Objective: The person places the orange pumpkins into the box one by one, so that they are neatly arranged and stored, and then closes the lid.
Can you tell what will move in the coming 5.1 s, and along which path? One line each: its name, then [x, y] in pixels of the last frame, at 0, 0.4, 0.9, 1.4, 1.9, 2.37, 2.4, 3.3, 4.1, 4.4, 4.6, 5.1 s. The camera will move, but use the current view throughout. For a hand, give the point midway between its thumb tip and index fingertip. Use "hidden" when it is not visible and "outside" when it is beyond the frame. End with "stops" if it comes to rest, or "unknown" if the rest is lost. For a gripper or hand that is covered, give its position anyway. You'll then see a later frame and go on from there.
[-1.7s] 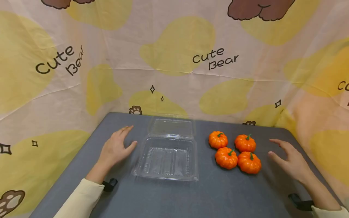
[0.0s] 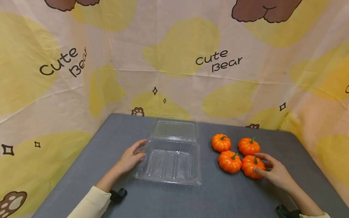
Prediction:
small orange pumpkin: [253, 167] [253, 167] [254, 167] [257, 162] [254, 153] [239, 145] [237, 145] [199, 146] [176, 153] [168, 158] [165, 159] [160, 163]
right hand: [251, 162] [252, 163] [252, 162] [256, 157] [254, 147] [239, 141] [238, 140] [199, 142] [173, 150] [165, 154] [162, 155] [156, 159]

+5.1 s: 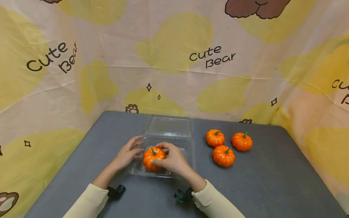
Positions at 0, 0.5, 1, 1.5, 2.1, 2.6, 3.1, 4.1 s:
right hand: [151, 155] [150, 157] [148, 159] [147, 159] [148, 160] [148, 159] [149, 156] [171, 145]

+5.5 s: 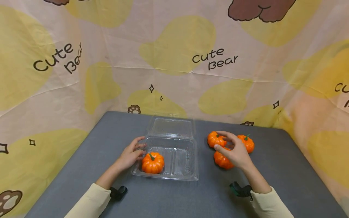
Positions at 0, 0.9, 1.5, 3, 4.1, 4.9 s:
small orange pumpkin: [223, 159] [223, 159] [225, 158] [221, 153] [199, 152] [181, 159]
right hand: [214, 140] [222, 149] [220, 153] [216, 148] [193, 149] [174, 158]

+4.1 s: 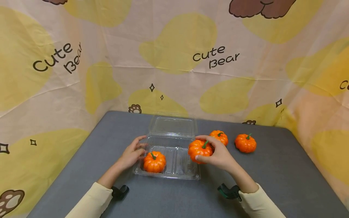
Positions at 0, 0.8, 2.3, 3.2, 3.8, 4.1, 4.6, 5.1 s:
small orange pumpkin: [200, 151] [182, 159] [176, 164] stops
right hand: [193, 149] [175, 158] [169, 163] [170, 158] [186, 142] [200, 133] [217, 126] [235, 121]

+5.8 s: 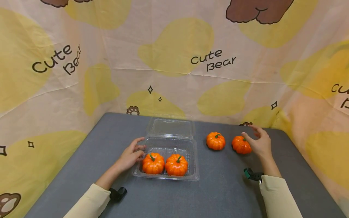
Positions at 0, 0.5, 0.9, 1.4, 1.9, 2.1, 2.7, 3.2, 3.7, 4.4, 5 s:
small orange pumpkin: [242, 145] [242, 145] [241, 145] [241, 145] [241, 145] [239, 144] [233, 139] [224, 131] [209, 126] [187, 126] [174, 132]
right hand: [245, 129] [245, 135] [244, 138] [243, 139] [242, 139] [240, 138] [234, 135] [224, 128] [208, 124] [186, 125] [172, 130]

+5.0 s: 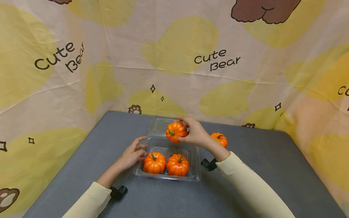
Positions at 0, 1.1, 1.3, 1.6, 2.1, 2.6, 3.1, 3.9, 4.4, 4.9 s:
small orange pumpkin: [177, 133] [161, 143] stops
right hand: [174, 129] [158, 143] [158, 143] [158, 145] [157, 145] [159, 140] [166, 135] [188, 127] [205, 124] [215, 128]

